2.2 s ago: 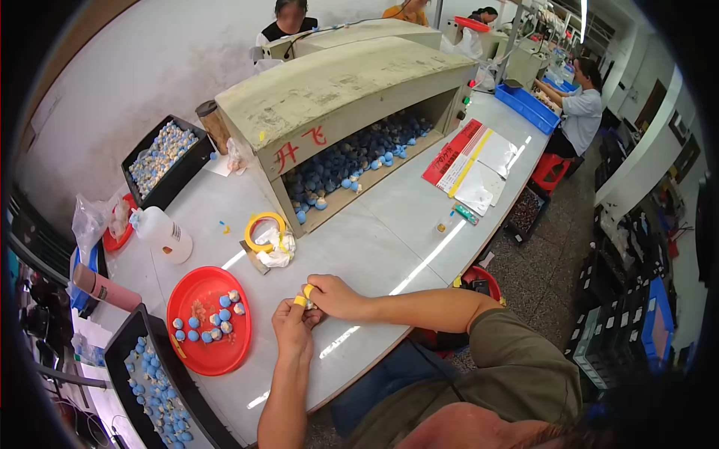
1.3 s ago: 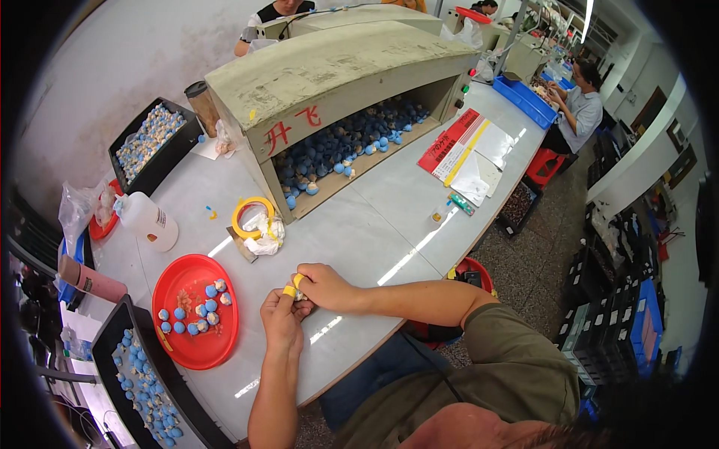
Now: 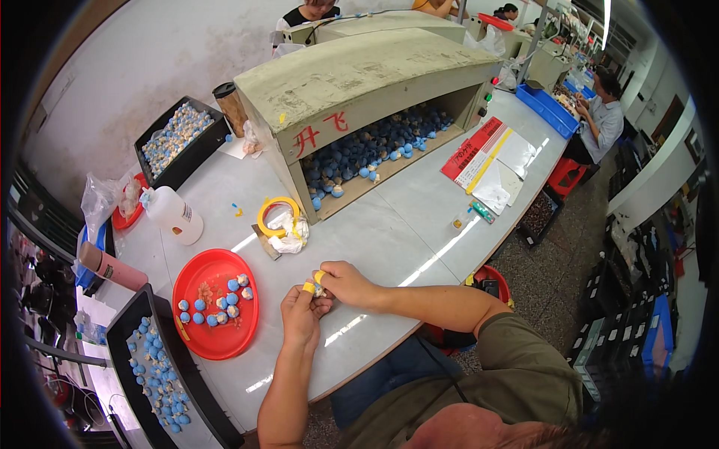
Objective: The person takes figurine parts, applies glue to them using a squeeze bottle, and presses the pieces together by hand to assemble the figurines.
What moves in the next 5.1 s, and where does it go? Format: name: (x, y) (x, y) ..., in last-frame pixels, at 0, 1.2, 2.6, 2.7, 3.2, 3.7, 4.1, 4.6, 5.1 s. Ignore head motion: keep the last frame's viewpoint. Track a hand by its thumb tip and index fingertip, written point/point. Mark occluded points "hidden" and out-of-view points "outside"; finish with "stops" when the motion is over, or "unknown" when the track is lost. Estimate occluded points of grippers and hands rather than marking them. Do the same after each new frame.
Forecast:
left hand: (309, 279)/(316, 287) (317, 284)/(315, 277) stops
right hand: (317, 274)/(325, 287) (328, 279)/(322, 274) stops

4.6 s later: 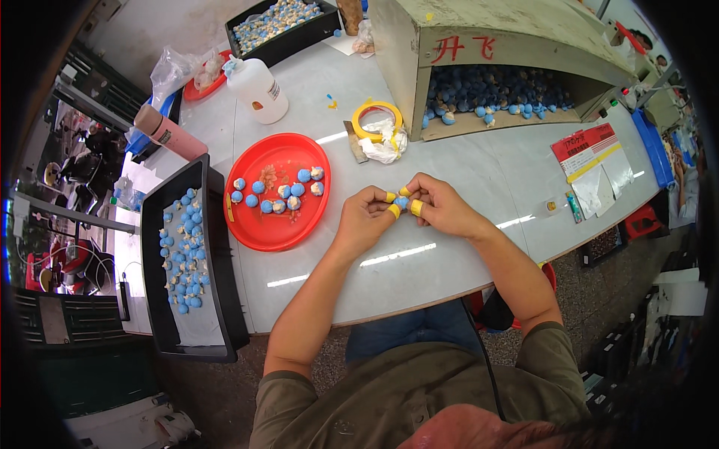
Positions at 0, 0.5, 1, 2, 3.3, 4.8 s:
blue and white figurine head: (401, 203) (402, 204) (399, 202) (393, 204) hidden (293, 174)
small glue squeeze bottle with blue tip: (555, 204) (555, 204) (555, 204) (555, 204) (555, 204) (488, 200)
left hand: (399, 207)/(396, 198) (399, 208)/(396, 200) (391, 198)/(394, 192) (390, 192)/(388, 185) (339, 178)/(322, 162) (412, 214)/(411, 202)
right hand: (411, 204)/(406, 196) (409, 203)/(406, 198) (409, 201)/(405, 197) (407, 200)/(403, 196) (486, 126)/(497, 116) (481, 204)/(490, 191)

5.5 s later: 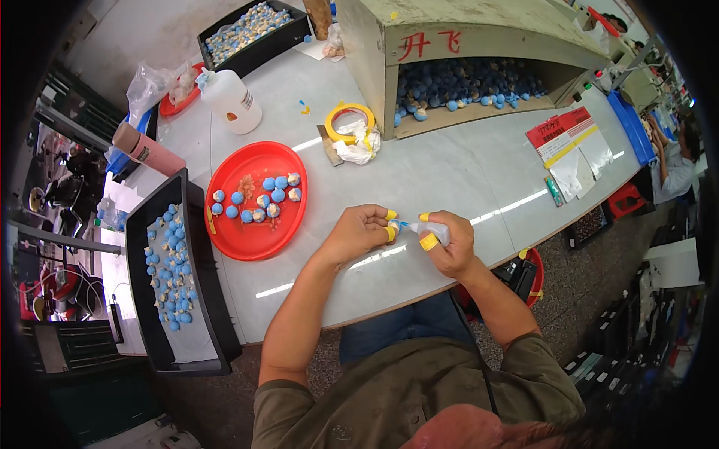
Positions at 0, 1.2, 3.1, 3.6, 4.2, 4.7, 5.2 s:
small glue squeeze bottle with blue tip: (433, 232) (423, 243) (425, 241) (427, 243) (439, 239) stops
right hand: (424, 231)/(429, 218) (413, 242)/(421, 229) (414, 242)/(422, 229) (416, 242)/(424, 231) (426, 238)/(435, 227) stops

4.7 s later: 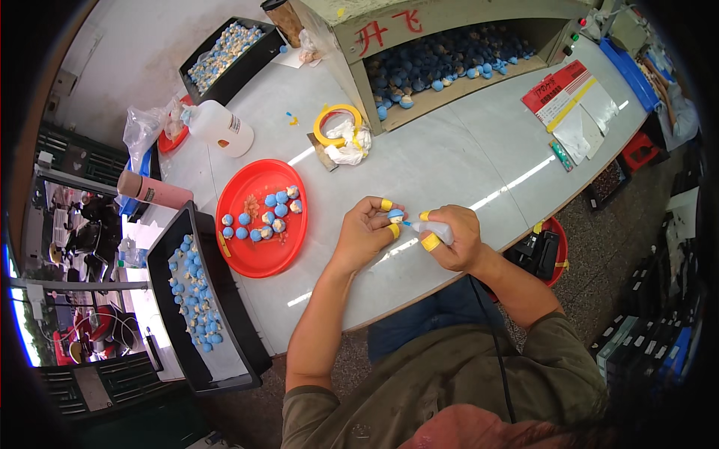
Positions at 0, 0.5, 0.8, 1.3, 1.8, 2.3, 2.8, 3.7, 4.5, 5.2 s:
blue and white figurine head: (395, 216) (393, 215) (391, 210) (375, 206) (380, 200) (380, 203) (357, 185) (368, 189) (377, 188) (381, 188)
small glue squeeze bottle with blue tip: (436, 231) (439, 228) (458, 215) (553, 156) (588, 149) (583, 146) stops
small blue figurine piece: hidden hidden hidden hidden hidden (496, 82) (409, 144) (375, 183) (380, 181) (381, 186)
left hand: (398, 227)/(395, 206) (398, 226)/(392, 206) (398, 218)/(393, 199) (375, 205)/(375, 199) (379, 200)/(379, 195) (380, 203)/(380, 197) (358, 187)/(354, 181) (370, 192)/(366, 185) (371, 191)/(373, 180) (376, 194)/(374, 183)
right hand: (425, 229)/(431, 219) (428, 227)/(436, 215) (448, 218)/(455, 202) (543, 156)/(550, 150) (581, 149)/(601, 144) (497, 85)/(499, 69) (417, 137)/(406, 129) (379, 186)/(373, 176) (380, 183)/(377, 173) (386, 188)/(381, 176)

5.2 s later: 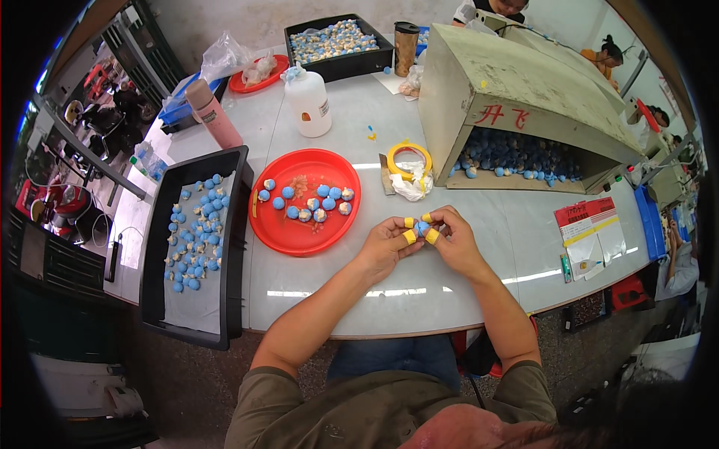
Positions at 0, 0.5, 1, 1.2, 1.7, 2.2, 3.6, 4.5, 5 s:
blue and white figurine head: (421, 229) (422, 230) (415, 234) (415, 236) (421, 244) (420, 246) (411, 231) (416, 234) (416, 235)
left hand: (414, 231)/(415, 222) (416, 232)/(416, 224) (413, 225)/(420, 230) (409, 224)/(413, 235) (420, 232)/(418, 240) (420, 232)/(418, 241) (403, 218)/(407, 226) (412, 239)/(412, 230) (411, 240)/(410, 232)
right hand: (427, 230)/(428, 219) (427, 233)/(429, 224) (418, 229)/(425, 231) (420, 225)/(424, 237) (424, 228)/(425, 243) (426, 228)/(425, 243) (427, 224)/(423, 229) stops

